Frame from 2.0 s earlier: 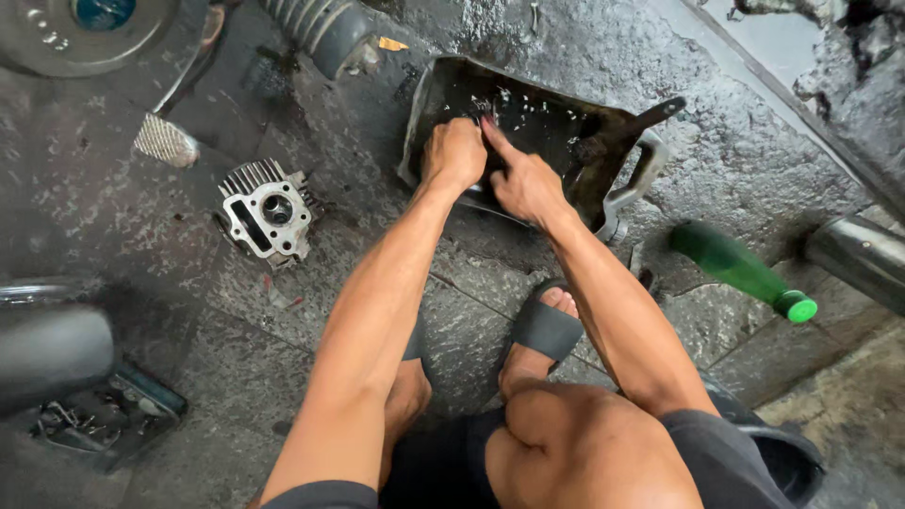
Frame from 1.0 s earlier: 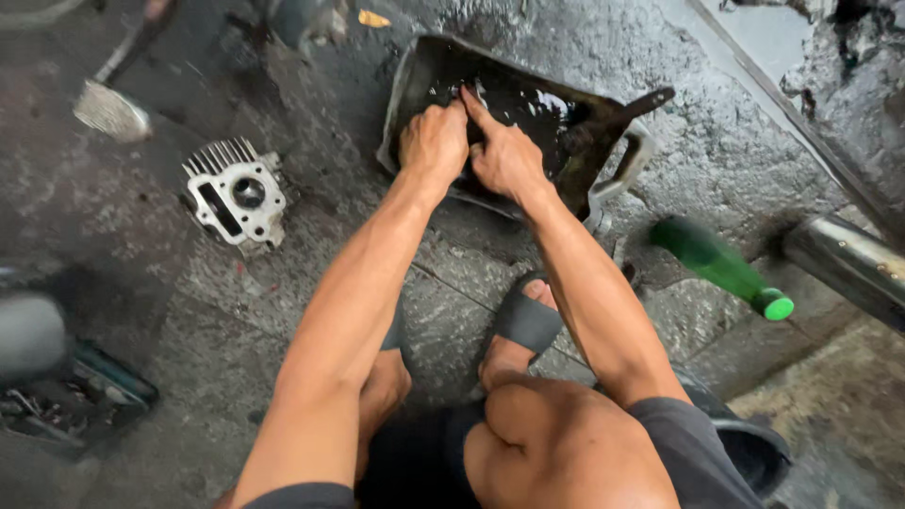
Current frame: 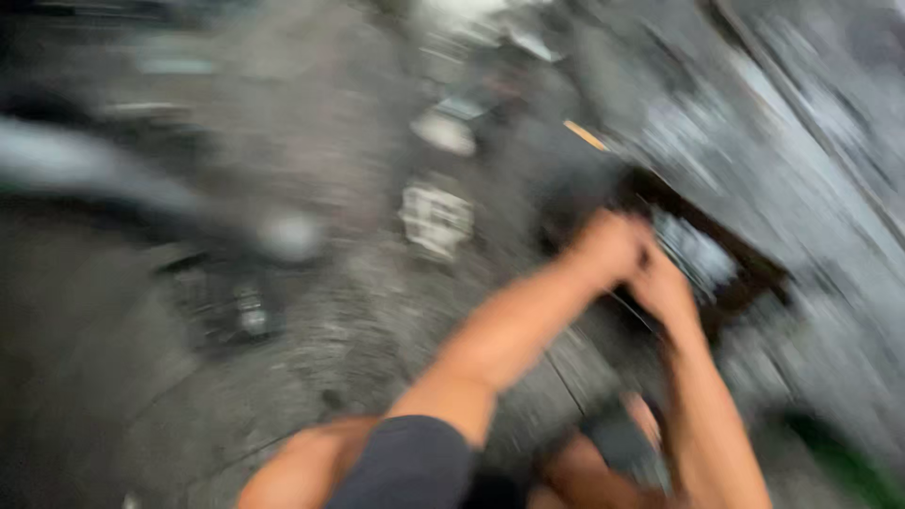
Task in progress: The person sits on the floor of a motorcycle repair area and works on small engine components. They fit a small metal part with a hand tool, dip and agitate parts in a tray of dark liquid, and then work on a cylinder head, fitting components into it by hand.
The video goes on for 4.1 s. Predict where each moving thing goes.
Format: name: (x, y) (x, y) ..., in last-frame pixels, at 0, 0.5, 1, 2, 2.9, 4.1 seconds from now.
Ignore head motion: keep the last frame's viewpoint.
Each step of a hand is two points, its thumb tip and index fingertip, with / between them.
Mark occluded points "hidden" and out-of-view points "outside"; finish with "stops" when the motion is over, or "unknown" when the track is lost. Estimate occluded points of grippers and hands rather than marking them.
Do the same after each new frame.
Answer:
left hand: (640, 255)/(641, 243) (671, 232)/(682, 220) (661, 259)/(657, 236) (640, 249)/(629, 247) (631, 249)/(628, 252) (628, 261)/(623, 264)
right hand: (612, 256)/(627, 220) (600, 165)/(616, 133) (612, 214)/(617, 187) (640, 251)/(643, 219) (639, 247)/(642, 215) (637, 286)/(642, 241)

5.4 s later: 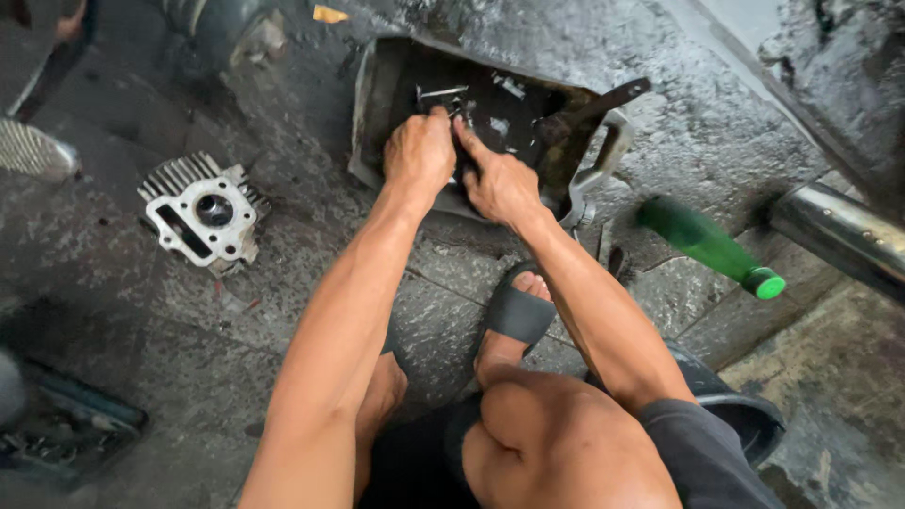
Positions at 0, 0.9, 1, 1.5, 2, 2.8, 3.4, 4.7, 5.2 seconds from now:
small metal engine valve: (454, 110) (448, 114) (448, 110) (445, 117) (451, 113) (445, 115) (447, 114) (453, 118) (455, 136)
folded reddish sandpaper piece: (460, 122) (456, 114) (452, 106) (454, 112) (459, 105) (449, 104) (453, 108) (459, 110) (465, 134)
left hand: (445, 121)/(439, 124) (450, 133)/(448, 139) (447, 129)/(448, 134) (448, 134)/(448, 137) (449, 130)/(446, 137) (448, 137)/(447, 138) (448, 132)/(448, 136) (453, 138)/(448, 145) (455, 136)/(449, 148)
right hand: (460, 168)/(448, 102) (454, 132)/(441, 94) (459, 137)/(440, 92) (463, 138)/(442, 92) (468, 136)/(455, 97) (466, 160)/(447, 92) (474, 173)/(454, 106) (462, 164)/(450, 99) (468, 183)/(448, 121)

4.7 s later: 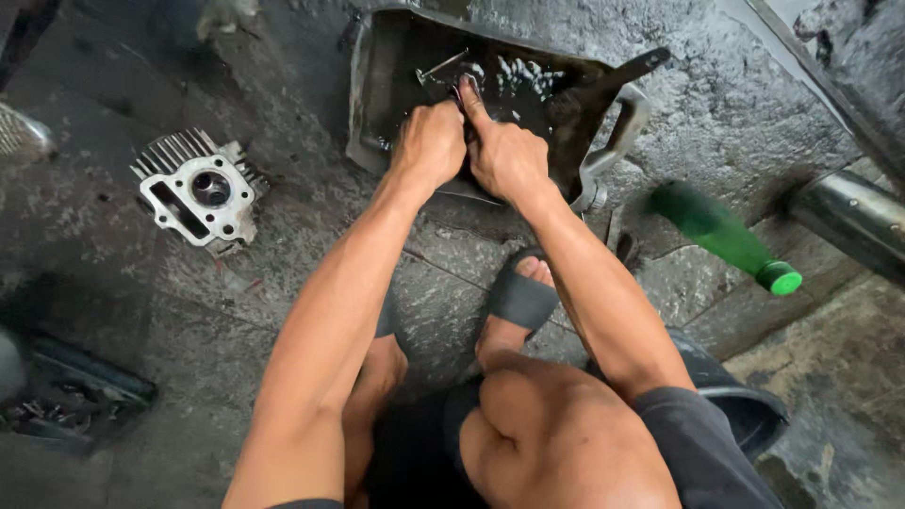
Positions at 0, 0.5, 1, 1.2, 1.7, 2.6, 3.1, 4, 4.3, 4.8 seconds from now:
small metal engine valve: (461, 91) (463, 110) (465, 116) (456, 109) (464, 131) (484, 192) (511, 196) (522, 210) (519, 215) (497, 215)
folded reddish sandpaper piece: (467, 82) (472, 109) (474, 119) (464, 112) (484, 135) (523, 125) stops
left hand: (460, 112)/(456, 120) (463, 110)/(456, 124) (452, 119)/(451, 122) (449, 119)/(446, 123) (439, 126)/(426, 130) (494, 195)/(486, 173) (505, 200)/(503, 183) (512, 216)/(516, 194) (508, 218)/(511, 197) (519, 211)/(512, 186)
right hand: (469, 140)/(458, 70) (475, 160)/(455, 94) (483, 161)/(464, 103) (475, 148)/(461, 97) (484, 123)/(500, 93) (506, 201)/(512, 181) (518, 220)/(515, 188) (525, 234)/(528, 202) (515, 235)/(526, 201) (528, 210)/(522, 191)

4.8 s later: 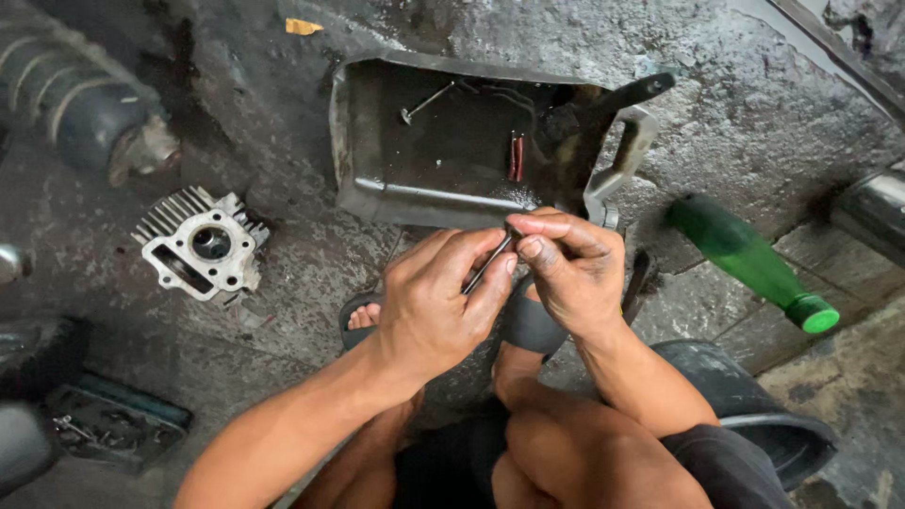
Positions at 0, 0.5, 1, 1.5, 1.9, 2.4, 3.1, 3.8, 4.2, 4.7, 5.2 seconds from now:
small metal engine valve: (491, 259) (460, 115) (507, 82) (427, 94) (310, 250) (329, 245) (352, 214) (190, 286) (304, 221) (382, 151) (304, 139)
small metal engine valve: (427, 102) (427, 102) (427, 102) (427, 102) (427, 102) (427, 102) (427, 102) (430, 88) (432, 80) (410, 91) (311, 42)
left hand: (510, 260)/(500, 235) (451, 136)/(446, 118) (517, 80)/(511, 98) (414, 110)/(407, 115) (313, 249)/(319, 252) (333, 249)/(339, 252) (361, 214)/(357, 210) (170, 274)/(181, 269) (303, 217)/(305, 210) (378, 157)/(385, 159) (186, 82)/(184, 79)
right hand: (527, 245)/(519, 226) (500, 113)/(511, 107) (508, 111)/(525, 103) (536, 125)/(544, 97) (524, 121)/(531, 98) (537, 109)/(542, 90) (492, 123)/(516, 96) (428, 75)/(421, 62) (421, 81)/(426, 67) (399, 88)/(410, 90) (299, 52)/(287, 46)

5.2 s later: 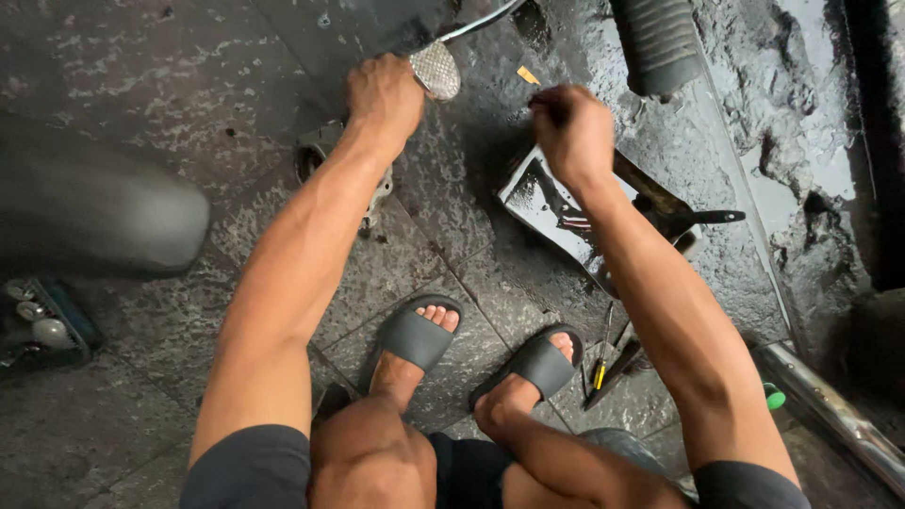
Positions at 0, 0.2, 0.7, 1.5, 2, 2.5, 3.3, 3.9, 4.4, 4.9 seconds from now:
finned silver cylinder head: (353, 181) (353, 181) (355, 176) (373, 194) (514, 217) (531, 222) (542, 227) (542, 229) (584, 235) (584, 235)
cut-open plastic jug tray: (594, 212) (594, 212) (594, 212) (589, 209) (646, 248) (708, 292) (712, 262) stops
small metal engine valve: (491, 151) (466, 134) (412, 99) stops
small metal engine valve: (542, 102) (505, 101) (431, 99) stops
folded reddish sandpaper piece: (574, 222) (574, 222) (574, 222) (574, 222) (574, 222) (574, 222) (574, 222) (574, 222) (700, 186) (705, 214)
left hand: (414, 67)/(407, 64) (405, 69)/(390, 60) (369, 178)/(287, 147) (372, 204)/(311, 157) (506, 226)/(462, 181) (519, 228)/(481, 188) (520, 230)/(501, 200) (502, 240)/(484, 199) (579, 219)/(575, 207) (689, 214)/(676, 220)
right hand: (535, 103)/(530, 95) (454, 87)/(454, 71) (494, 93)/(505, 60) (640, 194)/(656, 178) unknown

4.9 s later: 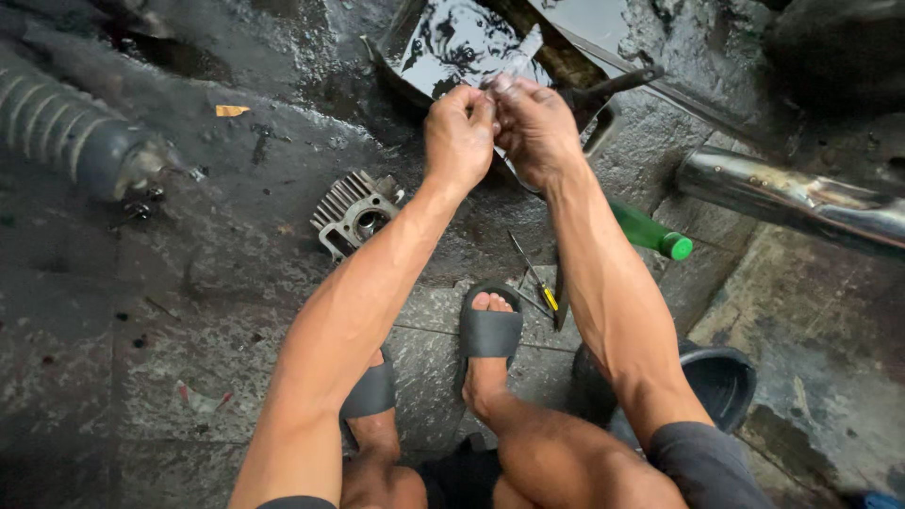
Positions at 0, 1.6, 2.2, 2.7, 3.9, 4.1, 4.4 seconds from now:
finned silver cylinder head: (359, 216) (359, 216) (362, 211) (351, 223) (359, 223) (355, 232) (359, 265)
folded reddish sandpaper piece: (491, 93) hidden (388, 209) (378, 212) (453, 190) (472, 185) (477, 261)
left hand: (494, 94)/(491, 107) (420, 139)/(405, 132) (411, 234)/(345, 205) (415, 245)/(312, 215) (413, 244)/(311, 215) (399, 243)/(291, 212) (405, 251)/(298, 220)

